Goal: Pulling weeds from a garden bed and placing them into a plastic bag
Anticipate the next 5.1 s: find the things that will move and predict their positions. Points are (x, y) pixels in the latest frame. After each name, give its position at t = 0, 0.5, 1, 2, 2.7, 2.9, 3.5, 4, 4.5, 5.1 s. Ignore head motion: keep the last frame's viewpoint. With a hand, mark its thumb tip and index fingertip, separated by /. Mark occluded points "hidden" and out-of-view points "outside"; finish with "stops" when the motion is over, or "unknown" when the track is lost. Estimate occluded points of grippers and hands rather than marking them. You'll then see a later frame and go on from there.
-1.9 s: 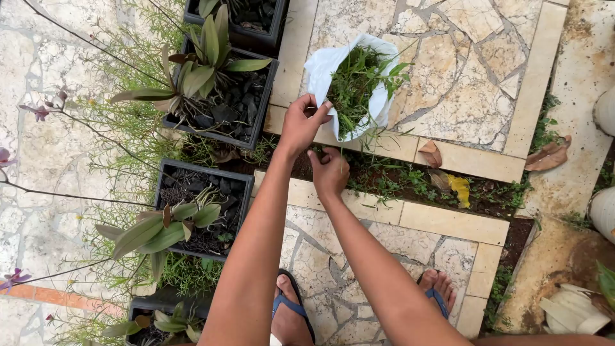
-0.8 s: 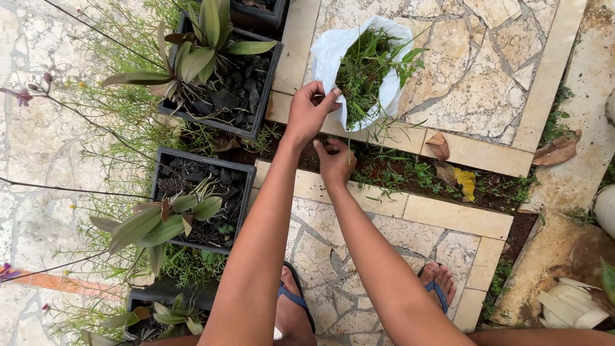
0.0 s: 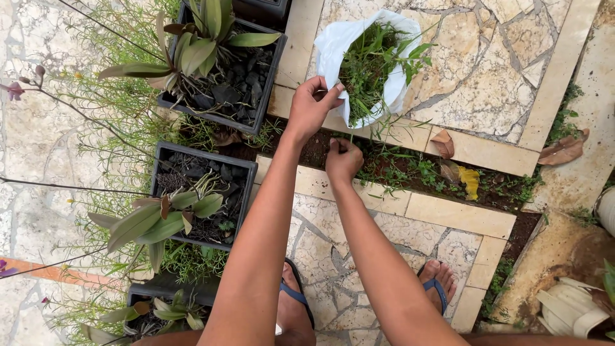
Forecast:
white plastic bag of weeds: (367, 66) (365, 74) (366, 70) (368, 65) (369, 67) (369, 65) (365, 73) (363, 78) stops
small clump of green weeds: hidden hidden hidden (348, 147) (373, 150) (367, 167) (398, 127) hidden hidden hidden
left hand: (342, 86)/(336, 95) (338, 98)/(332, 105) (346, 97)/(339, 104) (354, 94)/(347, 103) (356, 95)/(349, 103) (355, 96)/(348, 104) (342, 113)/(336, 119) (340, 117)/(335, 122) (347, 112)/(341, 119) (349, 115)/(342, 120)
right hand: (336, 141)/(336, 141) (378, 129)/(375, 130) (343, 164)/(339, 164) (352, 150)/(351, 143) (369, 151)/(368, 145) (367, 168)/(366, 162) (388, 125)/(386, 121) (363, 143)/(364, 134) (342, 165)/(332, 158) (338, 165)/(333, 164)

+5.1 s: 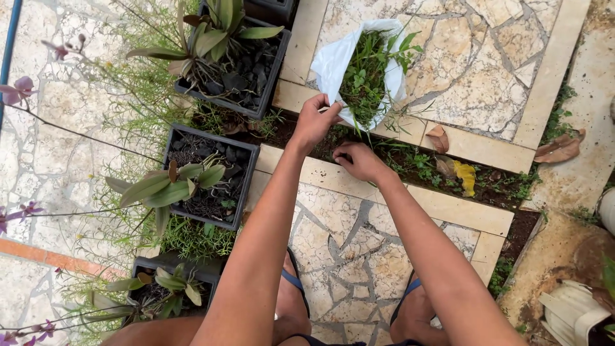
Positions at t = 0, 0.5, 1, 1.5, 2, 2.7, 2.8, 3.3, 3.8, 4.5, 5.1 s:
right hand: (336, 157)/(331, 156) (336, 157)/(334, 156) (354, 155)/(351, 156) (357, 157)/(352, 152) (352, 160)/(345, 156) (348, 160)/(345, 158) (348, 159)/(345, 158) (346, 155)/(344, 154) (348, 161)/(341, 157) (348, 159)/(343, 157) (351, 156)/(347, 151)

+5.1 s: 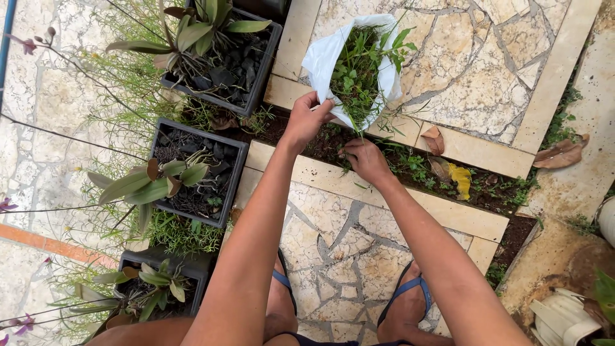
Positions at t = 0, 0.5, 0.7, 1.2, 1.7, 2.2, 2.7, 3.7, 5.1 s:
white plastic bag of weeds: (353, 70) (352, 71) (353, 69) (353, 70) (344, 74) (354, 63) (357, 46) stops
left hand: (338, 99)/(335, 101) (337, 101)/(333, 106) (338, 101)/(335, 105) (332, 104)/(328, 110) (326, 110)/(322, 116) (340, 89)/(335, 97) (345, 74)/(339, 83) (347, 73)/(344, 78) (346, 76)/(344, 80)
right hand: (347, 154)/(342, 148) (355, 145)/(348, 144) (354, 152)/(350, 151) (341, 146)/(335, 144) (369, 107)/(350, 84) (327, 158)/(326, 156) (327, 129)/(337, 132) (344, 133)/(346, 135) (327, 138)/(327, 137)

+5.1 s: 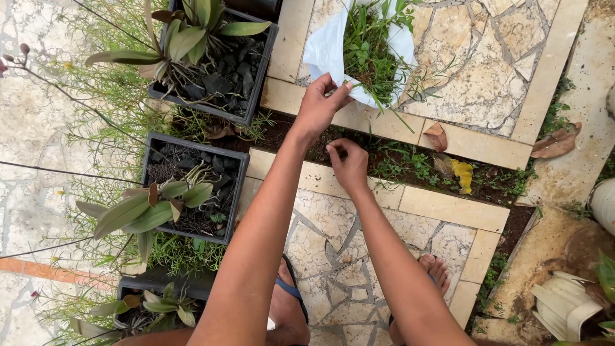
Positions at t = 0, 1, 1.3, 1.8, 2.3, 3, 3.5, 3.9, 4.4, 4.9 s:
white plastic bag of weeds: (361, 53) (359, 57) (356, 64) (356, 69) (360, 69) (360, 71) (357, 73) (356, 74) (353, 77) (358, 81)
left hand: (352, 83)/(348, 87) (342, 97)/(339, 99) (328, 107)/(326, 112) (333, 104)/(326, 111) (339, 105)/(331, 113) (337, 112)/(330, 119) (336, 113)/(329, 119) (334, 117)/(330, 123) (334, 119)/(327, 127) (345, 120)/(341, 129)
right hand: (330, 145)/(329, 143) (334, 145)/(331, 144) (357, 121)/(351, 122) (355, 127)/(346, 117) (362, 165)/(345, 154) (354, 159)/(350, 156) (380, 164)/(377, 166) (376, 130)/(367, 125) (363, 123)/(351, 109) (393, 147)/(379, 141)

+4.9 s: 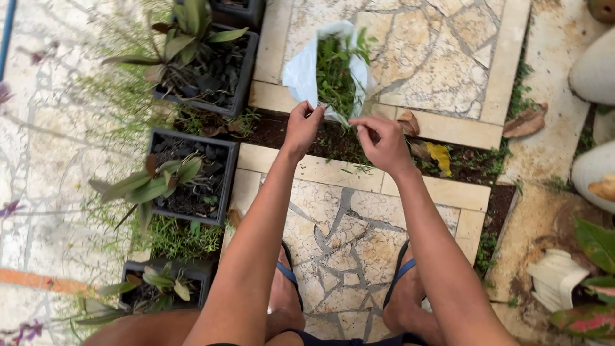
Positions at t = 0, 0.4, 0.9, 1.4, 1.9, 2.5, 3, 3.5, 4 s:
white plastic bag of weeds: (329, 72) (338, 66) (343, 66) (356, 69) (360, 72) (355, 73) stops
left hand: (322, 107)/(318, 116) (344, 104)/(340, 112) (355, 104)/(352, 112) (377, 102)/(371, 114) (376, 107)/(367, 117) (356, 113)/(355, 122) (355, 120)/(352, 125) stops
right hand: (361, 123)/(348, 119) (386, 147)/(384, 138) (383, 147)/(392, 141) (391, 152)/(399, 150) (386, 156)/(386, 162) (384, 142)/(382, 145) (363, 154)/(372, 159) (369, 157)/(374, 168) (347, 155)/(368, 165)

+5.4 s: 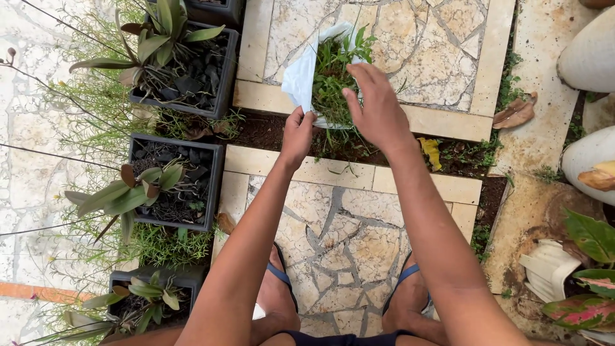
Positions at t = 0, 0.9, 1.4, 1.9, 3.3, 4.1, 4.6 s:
white plastic bag of weeds: (325, 77) (333, 58) (332, 60) stops
left hand: (312, 113)/(319, 118) (323, 94)/(329, 86) stops
right hand: (345, 90)/(349, 66) (347, 144)/(358, 134) (338, 134)/(346, 130) (340, 135)/(343, 136) (340, 148)/(336, 151) (339, 147)/(335, 145) (346, 150)/(341, 149)

